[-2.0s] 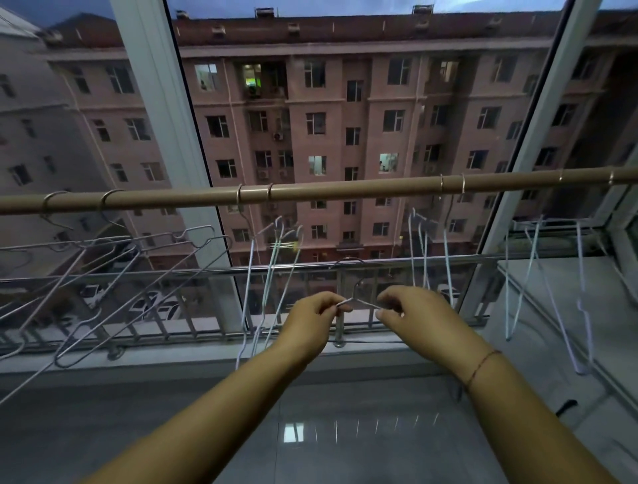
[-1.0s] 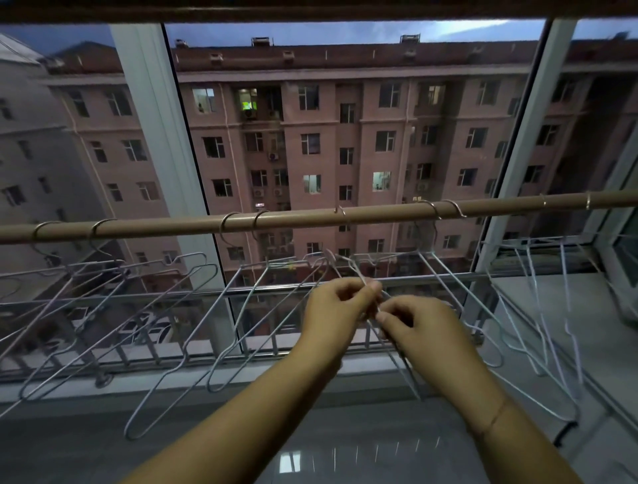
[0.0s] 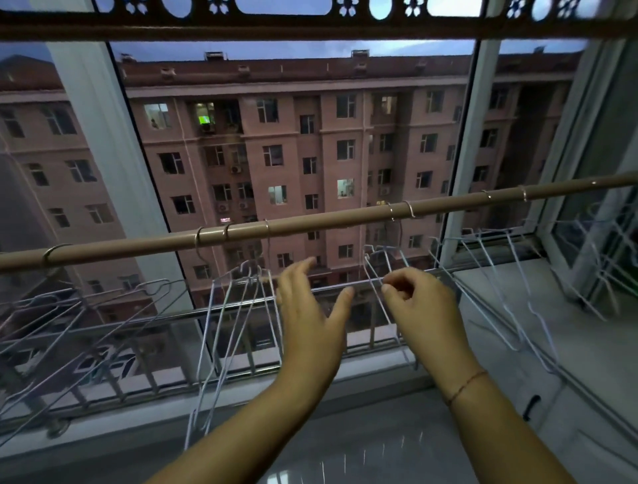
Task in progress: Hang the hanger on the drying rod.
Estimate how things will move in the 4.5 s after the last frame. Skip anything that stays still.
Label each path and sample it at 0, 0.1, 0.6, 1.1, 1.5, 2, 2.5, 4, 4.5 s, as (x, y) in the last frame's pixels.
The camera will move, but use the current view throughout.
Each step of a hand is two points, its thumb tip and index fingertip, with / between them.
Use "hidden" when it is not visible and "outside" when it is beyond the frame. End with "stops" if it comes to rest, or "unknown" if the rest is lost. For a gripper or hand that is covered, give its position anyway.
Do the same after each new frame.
dark gray wire hanger: (384, 289) (384, 289) (435, 268) (402, 318) (377, 373) (394, 338) (387, 303) (342, 302) (342, 302)
pale teal wire hanger: (401, 299) (401, 299) (401, 299) (401, 299) (401, 299) (401, 299) (401, 299) (407, 348) (419, 351)
left hand: (350, 285)/(320, 253) (371, 277)/(359, 261) (383, 255)/(399, 259) (353, 293)/(361, 283) (333, 358)/(351, 359) (352, 317)/(348, 313) (363, 260)/(371, 259) (400, 312)/(404, 308) (386, 348)/(398, 345)
right hand: (384, 280)/(382, 277) (390, 290)/(392, 281) (396, 290)/(388, 266) (396, 305)/(387, 291) (379, 335)/(370, 317) (408, 339)/(399, 349) (373, 278)/(360, 293) (439, 320)/(431, 329) (443, 339)/(435, 332)

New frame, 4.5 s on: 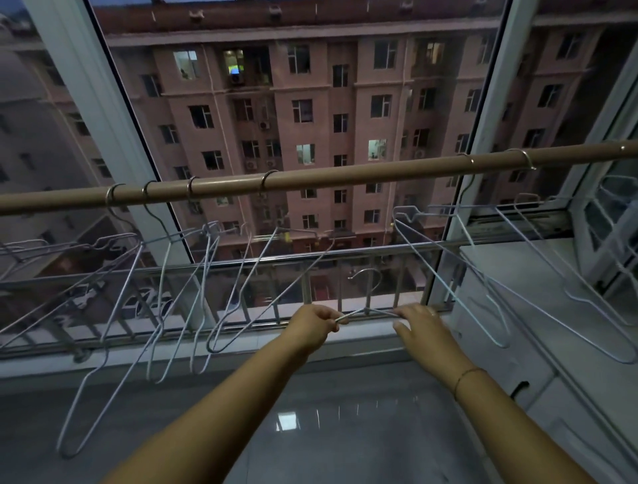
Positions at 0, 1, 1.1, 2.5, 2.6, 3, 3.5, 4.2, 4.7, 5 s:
pale teal wire hanger: (367, 329) (399, 303) (395, 297) (503, 265) stops
lavender wire hanger: (538, 279) (538, 279) (538, 279) (538, 279) (538, 279) (511, 248) (501, 249) (460, 323) (486, 315) (511, 327)
left hand: (331, 323)/(346, 322) (394, 265)/(402, 267) (387, 247)/(395, 247) (608, 207)/(608, 193) (590, 209)/(584, 194) (507, 226)/(492, 218) (483, 206)/(477, 207) (462, 282)/(470, 277) (465, 299)/(477, 299) (487, 282)/(479, 280)
right hand: (395, 319)/(392, 311) (414, 296)/(395, 289) (402, 283)/(384, 275) (615, 229)/(608, 207) (605, 231)/(596, 211) (530, 264)/(520, 263) (504, 240)/(498, 256) (507, 266)/(495, 257) (504, 294)/(494, 291) (526, 297)/(524, 305)

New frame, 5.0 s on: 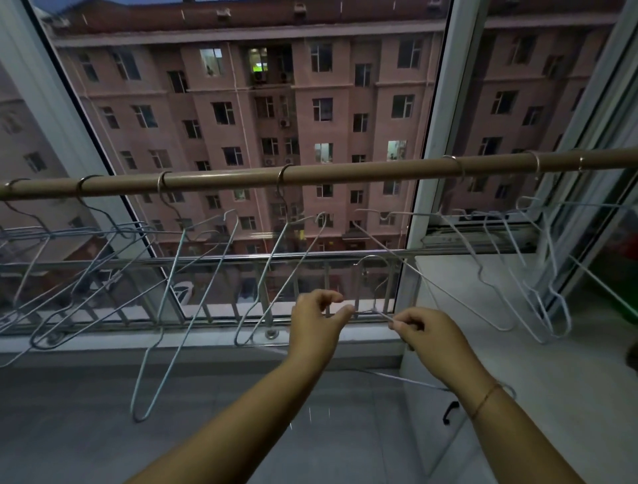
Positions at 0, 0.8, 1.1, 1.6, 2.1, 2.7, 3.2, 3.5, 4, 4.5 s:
lavender wire hanger: (374, 349) (383, 300) (368, 305) (405, 260) stops
pale pink wire hanger: (449, 264) (449, 264) (449, 264) (459, 276) (477, 246) stops
gray-lilac wire hanger: (518, 269) (518, 269) (518, 269) (518, 269) (544, 265) (521, 242) (516, 225) (495, 242) (496, 281) (518, 313)
left hand: (351, 300)/(344, 297) (369, 213)/(377, 223) (357, 231)/(362, 236) (452, 226)/(442, 208) (540, 226)/(510, 232) (500, 204)/(509, 207) (487, 191)/(488, 188) (483, 206)/(478, 205) (452, 276)/(468, 277) (476, 270)/(482, 269)
right hand: (393, 320)/(390, 327) (372, 229)/(364, 222) (357, 245)/(352, 240) (468, 235)/(462, 226) (551, 261)/(543, 254) (503, 251)/(497, 237) (500, 223)/(500, 216) (505, 232)/(495, 231) (495, 272)/(492, 252) (521, 295)/(514, 302)

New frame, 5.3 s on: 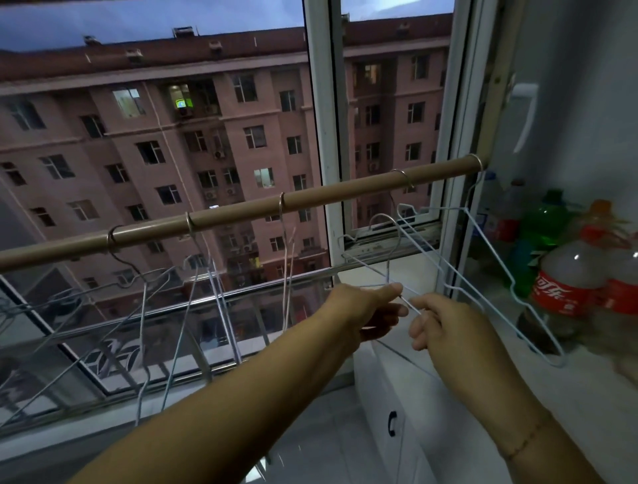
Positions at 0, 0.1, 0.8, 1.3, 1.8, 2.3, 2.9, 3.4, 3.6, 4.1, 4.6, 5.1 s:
gray-lilac wire hanger: (389, 319) (390, 312) (357, 289) (380, 276) (380, 276) (380, 276) (380, 276) (380, 276) (380, 276) (380, 276) (381, 282) (372, 284)
pale blue wire hanger: (419, 254) (419, 254) (419, 254) (430, 272) (438, 258) (420, 315) (412, 349) (470, 301) (462, 286) (455, 281) (430, 271) (424, 265)
left hand: (403, 287)/(401, 300) (399, 279)/(400, 290) (347, 244)/(351, 254) (422, 229)/(388, 221) (410, 220)/(415, 224) (420, 272)/(425, 275) (397, 313)/(408, 312) (465, 244)/(470, 252) (459, 222)/(462, 227) (437, 232)/(438, 220) (368, 245)/(349, 232) (368, 252)/(371, 258)
right hand: (418, 320)/(407, 301) (412, 317)/(397, 291) (360, 293)/(351, 280) (412, 266)/(413, 261) (421, 246)/(412, 251) (434, 269)/(429, 270) (432, 314)/(419, 311) (471, 258)/(460, 249) (460, 232)/(449, 223) (444, 249)/(433, 248) (433, 246)/(425, 246) (429, 244)/(422, 246)

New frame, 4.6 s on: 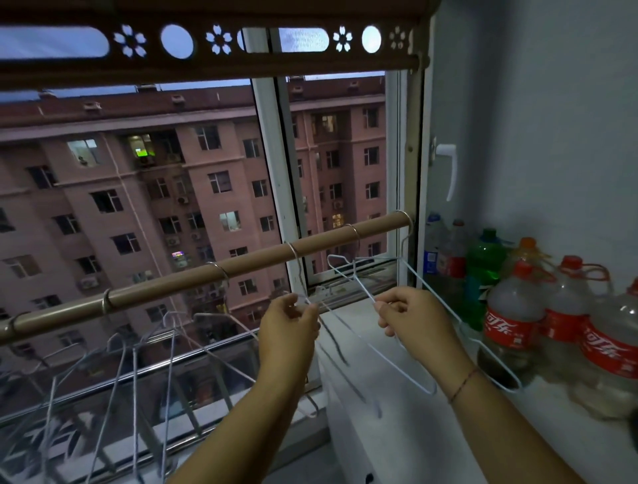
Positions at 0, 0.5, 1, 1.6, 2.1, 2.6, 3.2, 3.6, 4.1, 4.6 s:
light blue wire hanger: (53, 449) (53, 449) (53, 449) (53, 449) outside outside outside stops
lavender wire hanger: (150, 409) (150, 409) (150, 409) (120, 458) (111, 477) (130, 479) (97, 475) stops
left hand: (314, 304)/(296, 291) (316, 310)/(321, 316) (308, 340)/(307, 337) (41, 432)/(44, 421) (37, 426)/(55, 414) (11, 427)/(34, 413) outside outside outside outside
right hand: (378, 300)/(372, 299) (375, 298)/(369, 299) (371, 302)/(374, 285) (118, 415)/(129, 407) (107, 405)/(104, 409) (131, 387)/(114, 398) outside outside outside outside

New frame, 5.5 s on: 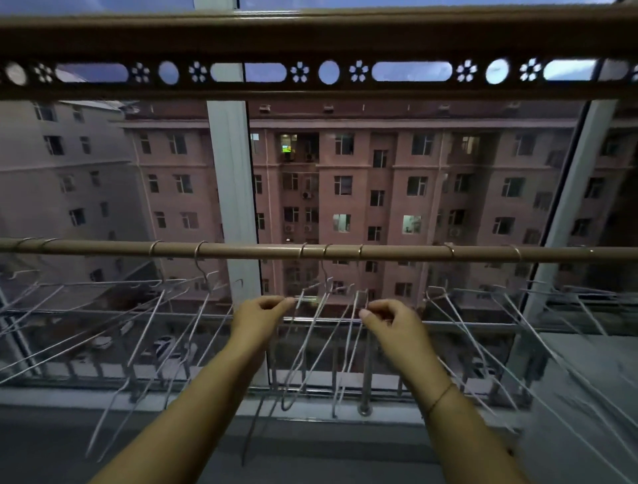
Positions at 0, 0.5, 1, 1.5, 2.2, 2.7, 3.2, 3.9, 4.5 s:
pale gray wire hanger: (351, 344) (348, 345) (366, 341) (386, 335) (376, 348) hidden hidden hidden hidden
white-lilac wire hanger: (279, 359) (285, 366) (252, 366) (273, 364) (266, 353) stops
white-pink wire hanger: (70, 334) (70, 334) (70, 334) (70, 334) (70, 334) (66, 326) (82, 331) (126, 355) (140, 353)
left hand: (291, 298)/(291, 297) (303, 310)/(306, 309) (268, 303)/(271, 301) (284, 298)/(287, 295) (172, 288)/(179, 281) (40, 286)/(49, 275) (39, 301)/(52, 293) (96, 300)/(106, 292) (109, 303)/(118, 295)
right hand: (360, 308)/(363, 303) (347, 316)/(341, 324) (372, 310)/(364, 321) (387, 308)/(380, 322) (313, 280)/(327, 267) (133, 298)/(136, 290) (144, 316)/(158, 305) (157, 316)/(164, 310) (158, 319)/(164, 310)

